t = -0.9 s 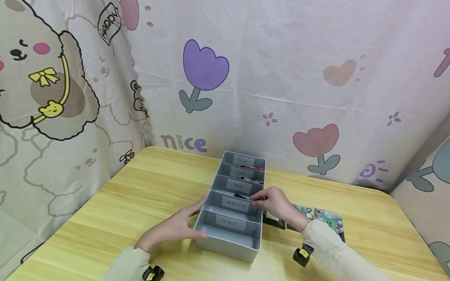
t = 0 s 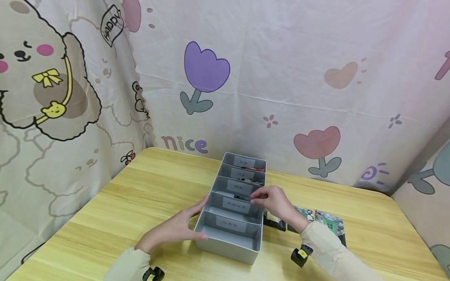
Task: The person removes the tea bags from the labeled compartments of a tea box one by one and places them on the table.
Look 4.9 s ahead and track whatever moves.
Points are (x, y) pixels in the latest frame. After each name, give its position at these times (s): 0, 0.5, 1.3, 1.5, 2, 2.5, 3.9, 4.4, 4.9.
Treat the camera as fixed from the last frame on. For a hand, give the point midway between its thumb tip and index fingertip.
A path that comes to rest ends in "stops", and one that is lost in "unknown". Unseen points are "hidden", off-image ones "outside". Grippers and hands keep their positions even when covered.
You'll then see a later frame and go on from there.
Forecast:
green-labeled tea bag: (243, 197) (245, 193) (253, 195) (257, 199) (278, 217) (295, 217) (343, 217) (363, 229) (370, 237)
right hand: (247, 202) (248, 194) (259, 184) (262, 189) (280, 204) (300, 205) (348, 206) (369, 216) (376, 225)

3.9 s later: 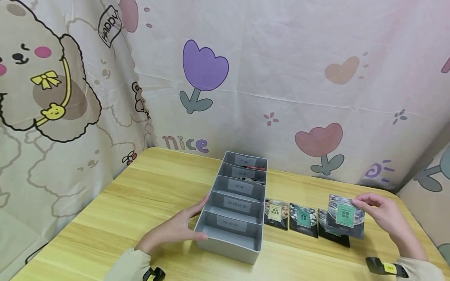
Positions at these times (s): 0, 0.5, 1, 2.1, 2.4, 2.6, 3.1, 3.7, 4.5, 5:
green-labeled tea bag: (345, 216) (367, 228) (374, 236) hidden hidden (364, 242) stops
right hand: (351, 204) (373, 215) (380, 224) unknown

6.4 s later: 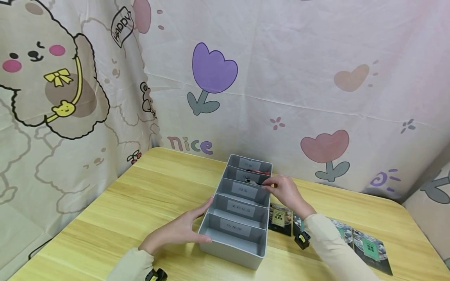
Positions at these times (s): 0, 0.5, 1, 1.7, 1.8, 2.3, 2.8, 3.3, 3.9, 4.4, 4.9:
white-labeled tea bag: (255, 183) (256, 182) (257, 181) (258, 177) (258, 176) (256, 179) (259, 186) (261, 191) (267, 210) (275, 219) (285, 222)
right hand: (259, 188) (260, 186) (262, 183) (266, 174) (266, 173) (265, 171) (264, 171) (267, 177) (274, 196) (282, 204) (293, 207)

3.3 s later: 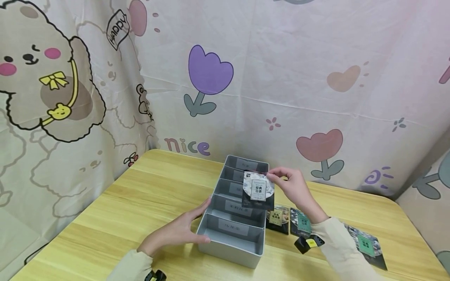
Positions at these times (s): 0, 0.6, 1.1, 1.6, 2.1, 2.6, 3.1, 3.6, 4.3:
white-labeled tea bag: (258, 190) (264, 209) (273, 218) (282, 220) (289, 220) (282, 232) (276, 244) (275, 248) (276, 251)
right hand: (264, 177) (271, 195) (279, 203) (289, 206) (297, 209) (289, 220) (282, 232) (282, 237) (282, 239)

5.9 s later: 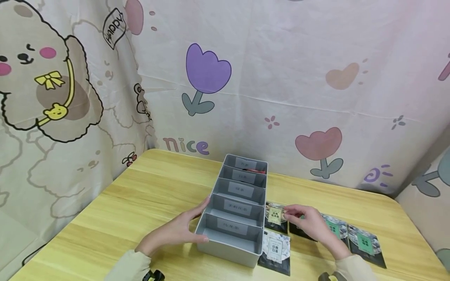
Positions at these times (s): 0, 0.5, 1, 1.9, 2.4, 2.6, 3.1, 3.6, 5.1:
right hand: (280, 214) (271, 191) (260, 185) (251, 188) (251, 190) (251, 189) (252, 189) (252, 183) (253, 176)

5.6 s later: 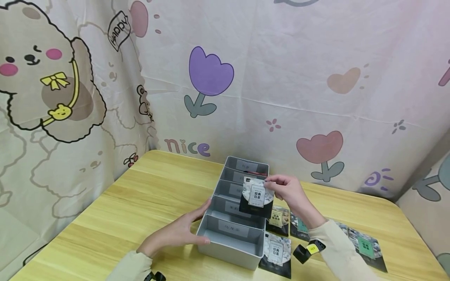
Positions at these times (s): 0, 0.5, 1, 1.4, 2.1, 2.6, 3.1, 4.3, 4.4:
white-labeled tea bag: (257, 197) (263, 206) (275, 215) (283, 221) (303, 231) (318, 242) (315, 253) (311, 258) (311, 258)
right hand: (261, 185) (267, 194) (279, 202) (289, 209) (308, 218) (323, 228) (317, 239) (313, 247) (312, 247)

